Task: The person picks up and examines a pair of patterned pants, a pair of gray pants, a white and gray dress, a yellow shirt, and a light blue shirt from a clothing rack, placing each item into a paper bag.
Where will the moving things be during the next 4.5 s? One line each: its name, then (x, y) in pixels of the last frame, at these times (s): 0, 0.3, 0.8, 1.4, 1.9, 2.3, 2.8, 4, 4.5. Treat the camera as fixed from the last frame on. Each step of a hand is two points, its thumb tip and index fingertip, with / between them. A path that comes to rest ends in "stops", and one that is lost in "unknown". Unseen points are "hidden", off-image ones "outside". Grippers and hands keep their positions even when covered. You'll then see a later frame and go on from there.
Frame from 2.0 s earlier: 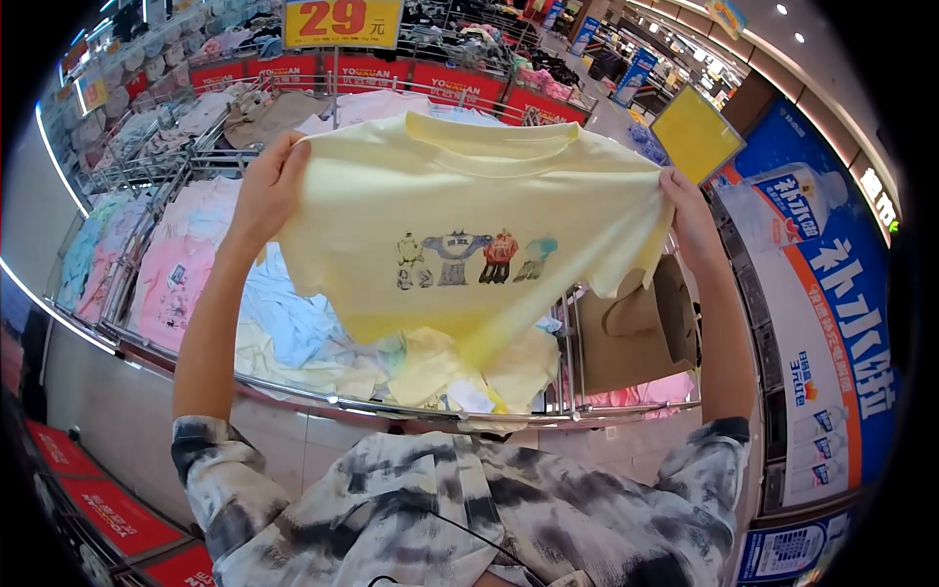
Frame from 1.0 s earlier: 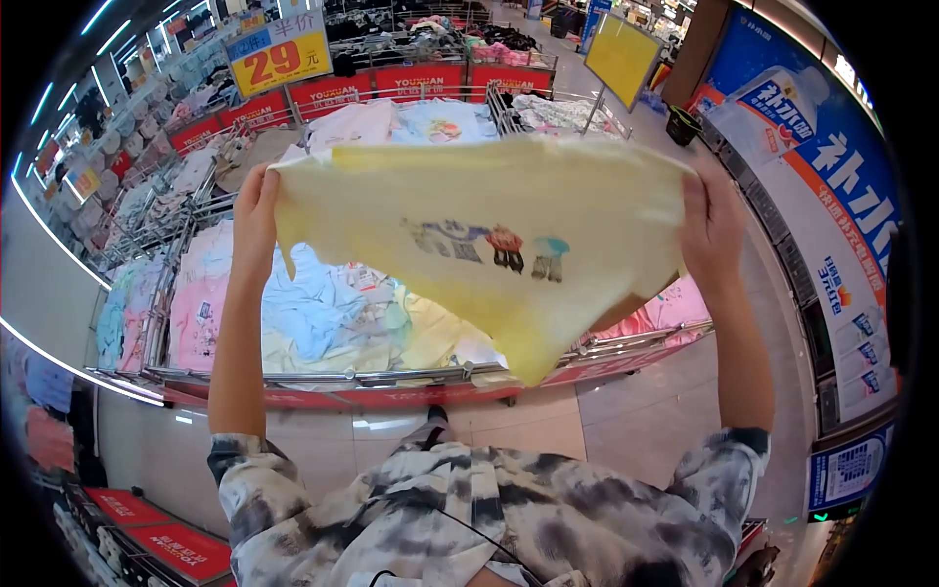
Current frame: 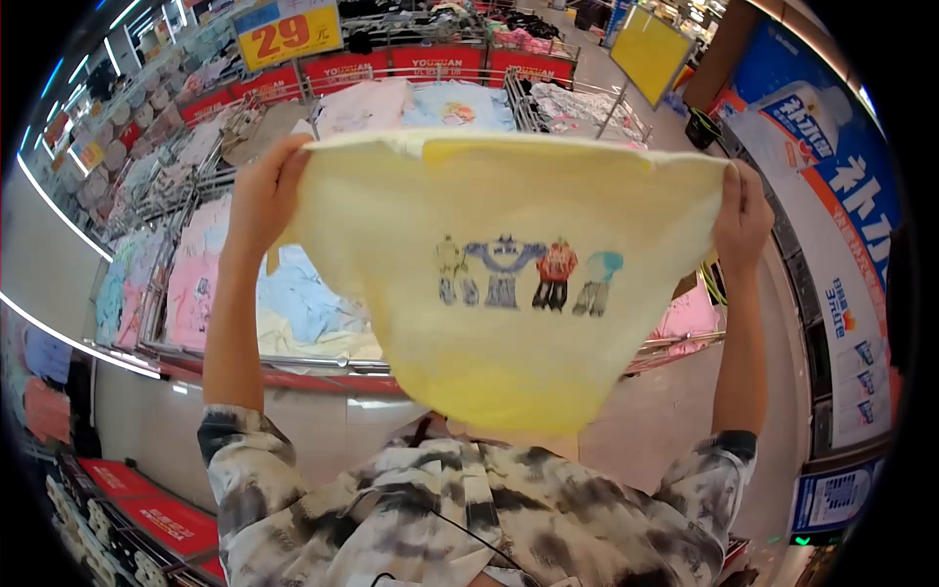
yellow printed T-shirt: (516, 279) (491, 209) (462, 218) (446, 194) (435, 179) (457, 241) (468, 254) (468, 249) (461, 232)
left hand: (303, 154)/(306, 148) (291, 130)/(296, 120) (281, 175)/(281, 172) (319, 169)/(324, 170) (289, 159)/(294, 163) (279, 204)/(283, 208) (380, 189)/(378, 191) (389, 202)/(390, 195) (405, 189)/(410, 176)
right hand: (730, 171)/(727, 164) (698, 127)/(697, 121) (714, 165)/(719, 150) (634, 133)/(637, 142) (663, 142)/(665, 138) (690, 197)/(689, 188) (550, 167)/(555, 169) (530, 200)/(536, 200) (510, 179)/(506, 166)

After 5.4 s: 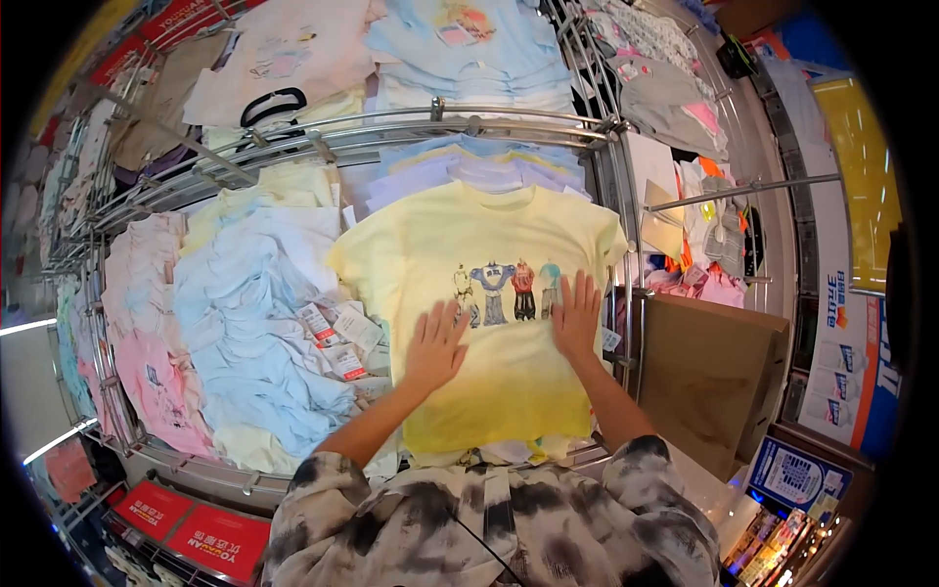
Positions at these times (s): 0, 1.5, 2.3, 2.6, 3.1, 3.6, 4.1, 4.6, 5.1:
brown paper bag: (709, 374) (709, 374) (712, 393) (740, 408) (729, 387) (548, 430) (481, 501) (503, 504) (503, 504)
left hand: (465, 347)/(465, 314) (483, 493)/(474, 488) (490, 492)/(477, 483) (486, 497)/(480, 488) (344, 541)/(346, 539) (353, 543)/(354, 539) (296, 522)/(301, 517) (316, 568)/(323, 566) outside
right hand: (559, 307)/(565, 278) (654, 545)/(671, 539) (711, 505)/(711, 507) (767, 508)/(763, 511) (829, 523)/(842, 494) outside outside outside (558, 495)/(567, 486)

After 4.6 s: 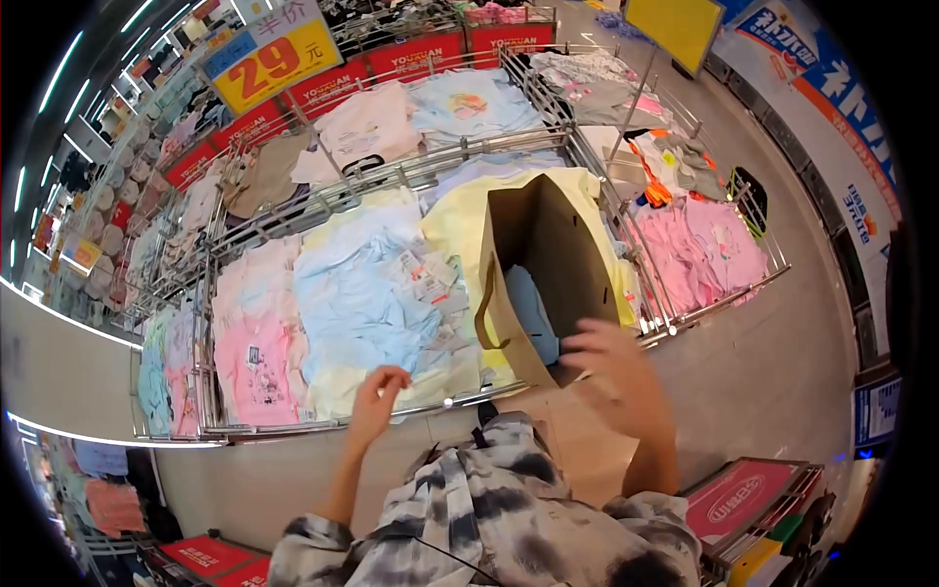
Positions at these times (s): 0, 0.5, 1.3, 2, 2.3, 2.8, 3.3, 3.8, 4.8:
brown paper bag: (546, 279) (546, 279) (485, 305) (483, 309) (493, 299) (525, 286) (548, 289) stops
light blue bunny T-shirt: (531, 313) (531, 313) hidden hidden hidden (547, 289) (561, 240) (433, 223) (364, 396)
left hand: (399, 380)/(405, 379) (561, 281)/(568, 272) (508, 303)/(525, 309) (508, 298)/(523, 304) (527, 300)/(544, 302) (524, 251)/(531, 252) (518, 163)/(533, 167) (397, 148)/(413, 136) (328, 388)/(352, 376)
right hand: (595, 382)/(593, 355) (618, 345)/(623, 335) (603, 344)/(602, 342) (602, 345)/(601, 343) (603, 345)/(601, 344) (597, 347)/(594, 345) (587, 353)/(591, 350) (530, 405)/(526, 399) (373, 384)/(377, 365)

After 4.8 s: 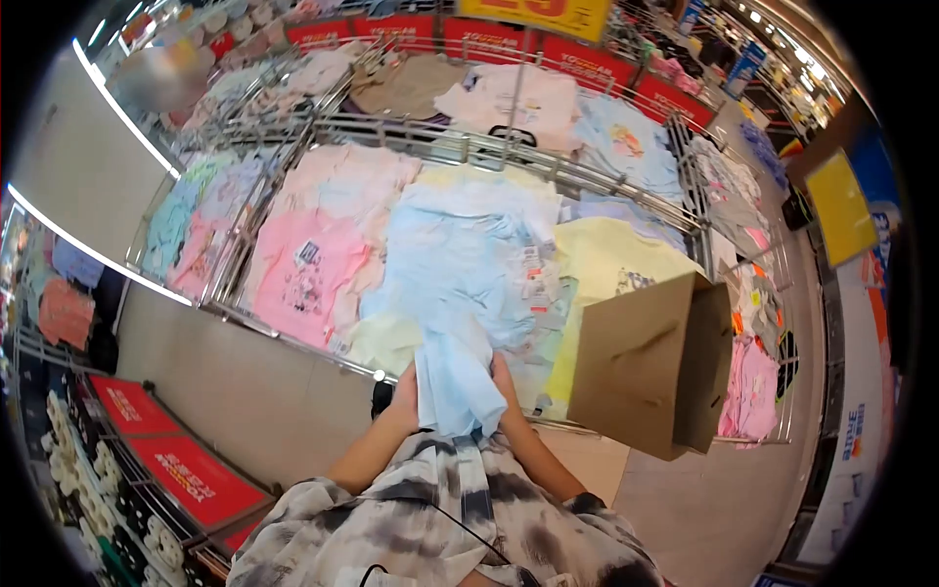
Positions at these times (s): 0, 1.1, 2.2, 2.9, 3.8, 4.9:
light blue bunny T-shirt: (456, 379) (346, 312) (320, 275) (333, 293) (426, 343) (441, 311)
left hand: (422, 352)/(452, 351) (338, 310)/(362, 313) (317, 303)/(322, 291) (289, 282)/(312, 282) (397, 355)/(405, 341) (410, 343)/(398, 337)
right hand: (468, 369)/(477, 350) (348, 328)/(369, 305) (313, 298)/(335, 281) (383, 265)/(395, 257) (447, 369)/(455, 358) (464, 352)/(476, 347)

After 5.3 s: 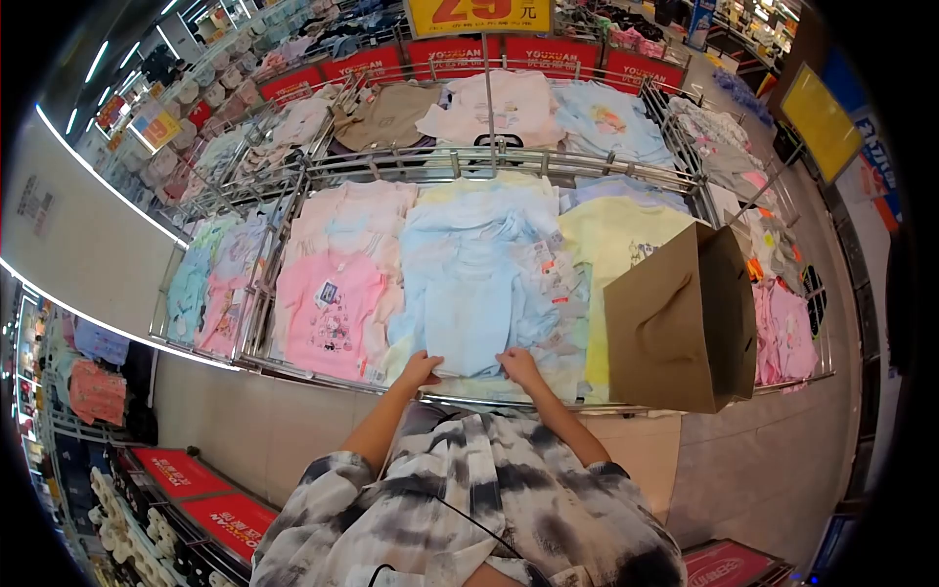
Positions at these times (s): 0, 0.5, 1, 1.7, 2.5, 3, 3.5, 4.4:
light blue bunny T-shirt: (468, 320) (463, 277) (467, 276) (468, 279) (457, 284) (459, 282) (469, 288) (467, 282)
left hand: (441, 358)/(439, 359) (411, 224)/(424, 226) (465, 358)/(464, 332) (453, 347)/(455, 342) (399, 342)/(386, 321) (414, 348)/(407, 325) (383, 334)/(374, 317) (432, 369)/(445, 341)
right hand: (496, 354)/(501, 363) (517, 227)/(506, 222) (499, 367)/(499, 352) (481, 374)/(487, 363) (469, 363)/(473, 350) (458, 357)/(461, 352) (561, 334)/(560, 336) (501, 371)/(495, 363)

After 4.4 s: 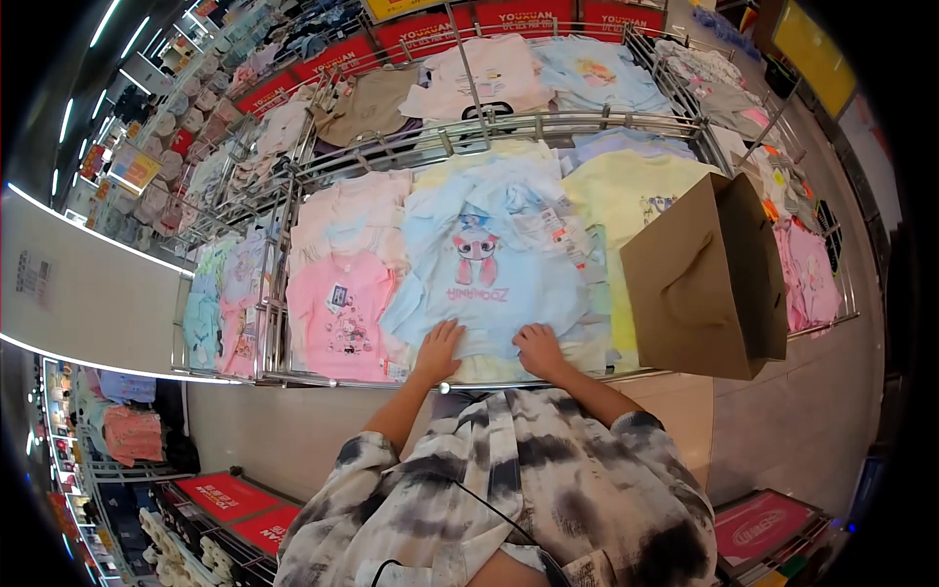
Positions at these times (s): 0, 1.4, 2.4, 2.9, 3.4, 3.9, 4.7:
light blue bunny T-shirt: (477, 264) (358, 367) (481, 386) (441, 431) (347, 493) (308, 503) (276, 494)
left hand: (455, 359)/(463, 329) (316, 256)/(327, 243) (459, 447)/(464, 416) (369, 425)/(373, 415) (274, 460)/(283, 456) (201, 428)/(205, 414) (171, 415)/(178, 404)
right hand: (526, 351)/(519, 344) (415, 518)/(389, 507) (498, 345)/(495, 322) (494, 419)/(489, 395) (424, 491)/(430, 479) (351, 484)/(370, 469) (331, 527)/(342, 511)

